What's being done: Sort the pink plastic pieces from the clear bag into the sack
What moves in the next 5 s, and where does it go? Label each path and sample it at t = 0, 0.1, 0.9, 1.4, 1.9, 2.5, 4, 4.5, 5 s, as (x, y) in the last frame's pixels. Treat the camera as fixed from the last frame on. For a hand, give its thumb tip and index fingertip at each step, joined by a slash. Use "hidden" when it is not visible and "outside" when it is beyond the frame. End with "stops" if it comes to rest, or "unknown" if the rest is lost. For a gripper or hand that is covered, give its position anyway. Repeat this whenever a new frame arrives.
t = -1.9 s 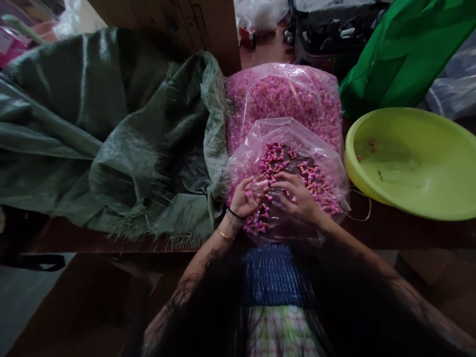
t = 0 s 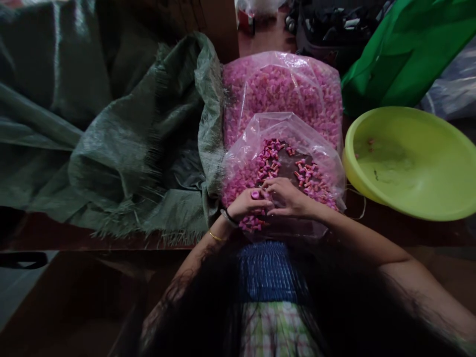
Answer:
second handful of clear caps and pink plastic pieces: hidden hidden hidden hidden hidden (177, 169) (259, 186) (260, 188) (265, 193)
left hand: (272, 203)/(267, 201) (273, 202)/(268, 200) (25, 309)/(3, 317) (189, 137)/(184, 137) unknown
right hand: (269, 214)/(264, 196) (267, 212)/(266, 196) (276, 196)/(267, 185) (285, 199)/(279, 190) (280, 163)/(279, 155) (290, 160)/(286, 161) (291, 176)/(289, 173) (283, 184)/(277, 178) (267, 201)/(261, 180)

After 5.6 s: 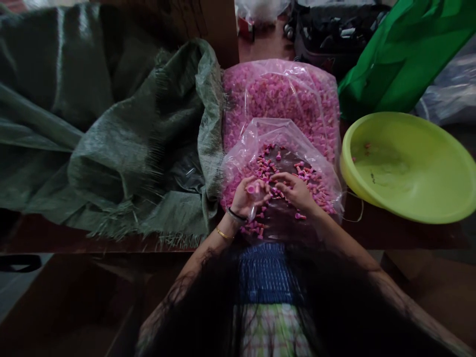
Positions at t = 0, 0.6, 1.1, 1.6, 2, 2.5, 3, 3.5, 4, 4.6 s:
second handful of clear caps and pink plastic pieces: (254, 190) (254, 184) (261, 184) (250, 182) (252, 195) (251, 199) (227, 202) (199, 206) (229, 203) (245, 201)
left hand: (257, 176)/(262, 188) (257, 172)/(260, 178) (262, 175)/(264, 181) (251, 174)/(252, 180) (252, 181)/(255, 193) (251, 183)/(254, 192) unknown
right hand: (271, 190)/(270, 183) (277, 184)/(279, 175) (263, 192)/(261, 185) (296, 224)/(289, 217) (294, 197)/(289, 192) (269, 190)/(267, 188) (267, 198)/(259, 187) (264, 204)/(259, 193) (243, 194)/(240, 194) (262, 180)/(260, 182)

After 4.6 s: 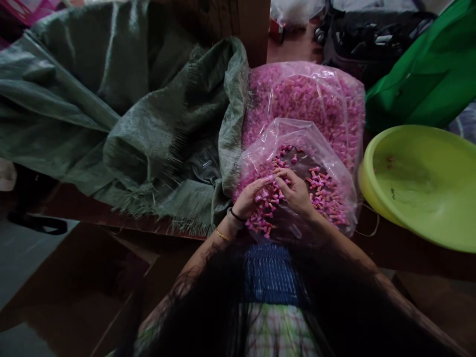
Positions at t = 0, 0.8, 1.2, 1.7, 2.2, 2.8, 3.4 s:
second handful of clear caps and pink plastic pieces: (258, 197) hidden hidden hidden (276, 204) (280, 205) (182, 216)
pink plastic piece with clear cap: (274, 178) (277, 182) (278, 183) (280, 184) (288, 187) (308, 185) (248, 160)
left hand: (265, 181)/(272, 179) (276, 187)/(275, 179) (278, 188)/(276, 180) (278, 189)/(276, 183) (284, 187)/(287, 196) (286, 197)/(289, 193) (180, 205)/(179, 197)
right hand: (278, 178)/(275, 181) (281, 187)/(277, 182) (283, 188)/(278, 185) (285, 188)/(282, 187) (288, 191)/(285, 183) (307, 188)/(298, 181) (252, 162)/(252, 153)

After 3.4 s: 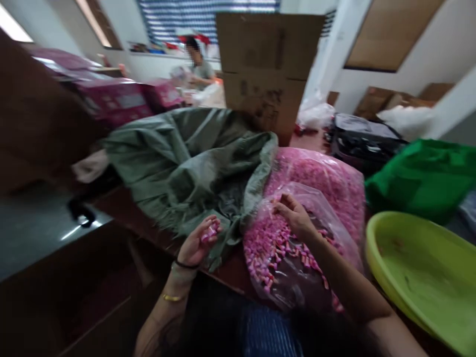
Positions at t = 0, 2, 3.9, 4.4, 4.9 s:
second handful of clear caps and pink plastic pieces: (210, 234) (181, 252) hidden hidden hidden
pink plastic piece with clear cap: (274, 204) outside outside hidden hidden
left hand: (213, 224)/(214, 219) (188, 242)/(190, 244) unknown
right hand: (277, 206)/(277, 201) outside outside outside (420, 324)/(420, 318)

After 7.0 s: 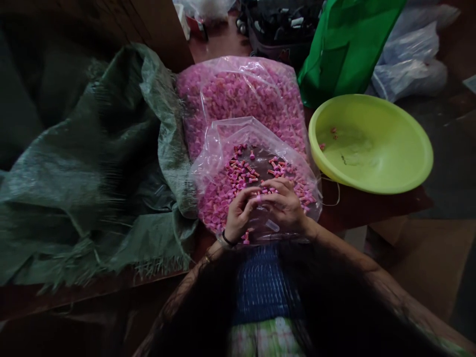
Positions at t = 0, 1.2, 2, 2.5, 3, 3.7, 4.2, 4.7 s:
pink plastic piece with clear cap: (260, 196) (251, 203) hidden hidden hidden hidden hidden hidden
pink plastic piece with clear cap: hidden hidden hidden (364, 199) (292, 193) (296, 187) (266, 199) (264, 203)
left hand: (257, 200)/(259, 193) (255, 207)/(255, 199) (282, 211)/(284, 201) (288, 209)/(290, 207) (283, 202)/(289, 197) (274, 207)/(267, 190) (265, 203)/(266, 193) (267, 208)/(268, 195)
right hand: (264, 206)/(256, 201) (259, 208)/(253, 201) (373, 205)/(371, 198) (367, 202)/(365, 193) (291, 194)/(288, 190) (296, 192)/(298, 185) (274, 212)/(271, 204) (270, 207)/(265, 203)

